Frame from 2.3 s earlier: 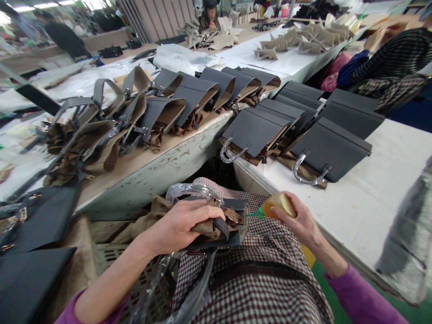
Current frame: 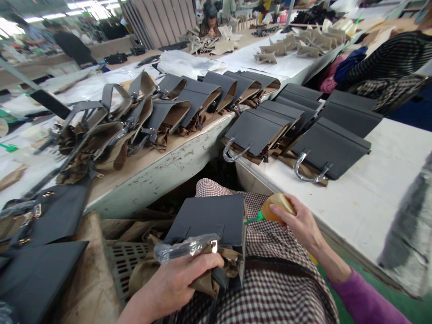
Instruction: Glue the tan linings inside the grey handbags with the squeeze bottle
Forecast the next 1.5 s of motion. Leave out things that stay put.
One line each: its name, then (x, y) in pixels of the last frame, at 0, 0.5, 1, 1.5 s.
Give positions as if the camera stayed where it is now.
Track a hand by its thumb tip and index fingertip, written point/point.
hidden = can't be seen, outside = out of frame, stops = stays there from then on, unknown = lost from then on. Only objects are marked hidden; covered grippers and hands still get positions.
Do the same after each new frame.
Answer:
amber glue squeeze bottle with green nozzle: (277, 208) (277, 208) (279, 218) (283, 236)
right hand: (272, 204)/(276, 200) (273, 203)/(275, 201) (275, 213)/(272, 210) (279, 229)/(273, 226)

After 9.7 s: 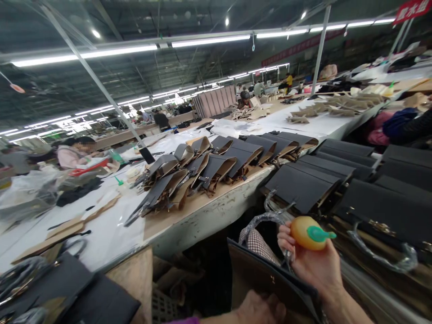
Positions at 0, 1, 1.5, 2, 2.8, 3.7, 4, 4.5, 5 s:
amber glue squeeze bottle with green nozzle: (308, 233) (323, 225) (318, 227) outside (351, 273) (403, 314) (364, 292) (361, 270) (337, 247)
grey handbag with tan lining: (270, 283) (280, 284) (282, 318) (282, 319) (282, 320) (281, 306) (281, 302) (283, 305) (285, 312)
left hand: (283, 321)/(276, 313) (275, 296)/(275, 297) (300, 290)/(300, 276) unknown
right hand: (315, 233)/(294, 223) (336, 222)/(306, 214) (321, 219)/(305, 219) (405, 309)/(362, 303) (360, 266)/(335, 257) (398, 290)/(350, 290) (372, 274)/(331, 269) (367, 251)/(334, 249) (335, 241)/(315, 233)

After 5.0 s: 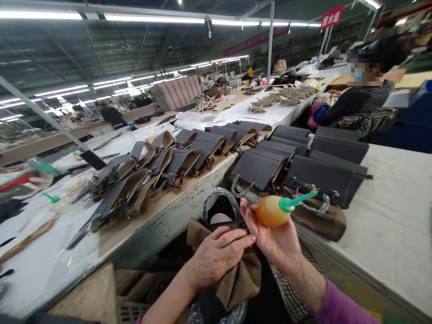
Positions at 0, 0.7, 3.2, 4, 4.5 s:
amber glue squeeze bottle with green nozzle: (273, 211) (283, 238) (287, 212) (301, 240) (309, 252)
left hand: (240, 251)/(251, 244) (235, 249)/(245, 244) (235, 215)/(236, 216) unknown
right hand: (272, 207)/(258, 204) (285, 222)/(264, 230) (278, 216)/(281, 200) (293, 245)/(290, 225) (299, 252)/(294, 236)

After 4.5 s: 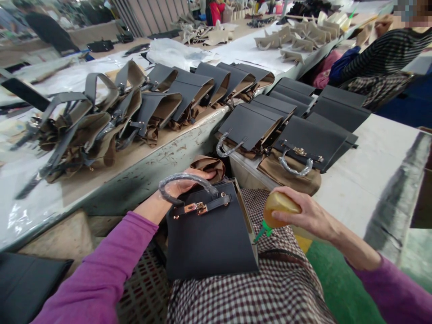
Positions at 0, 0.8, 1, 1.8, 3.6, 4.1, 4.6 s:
amber glue squeeze bottle with green nozzle: (281, 210) (283, 191) (270, 187) (266, 195) (270, 200) stops
grey handbag with tan lining: hidden (205, 202) (203, 202) (204, 212) (202, 226) stops
right hand: (272, 210)/(270, 196) (277, 191)/(285, 179) (262, 189)/(270, 177) (260, 196)/(264, 187) (265, 199)/(272, 191) (263, 198)/(269, 193) (266, 193)/(268, 193)

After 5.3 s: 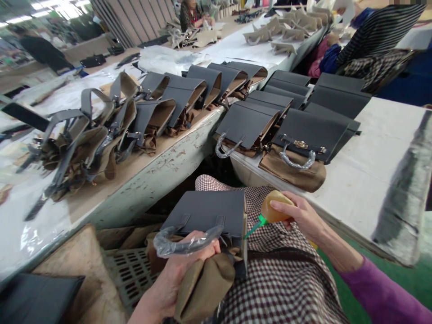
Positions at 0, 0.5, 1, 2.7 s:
amber glue squeeze bottle with green nozzle: (277, 207) (281, 225) (280, 207) (262, 208)
grey handbag with tan lining: (208, 229) (209, 229) hidden (207, 249)
right hand: (271, 201)/(270, 203) (276, 220)/(272, 217) (275, 201)/(277, 197) (267, 196)/(251, 194)

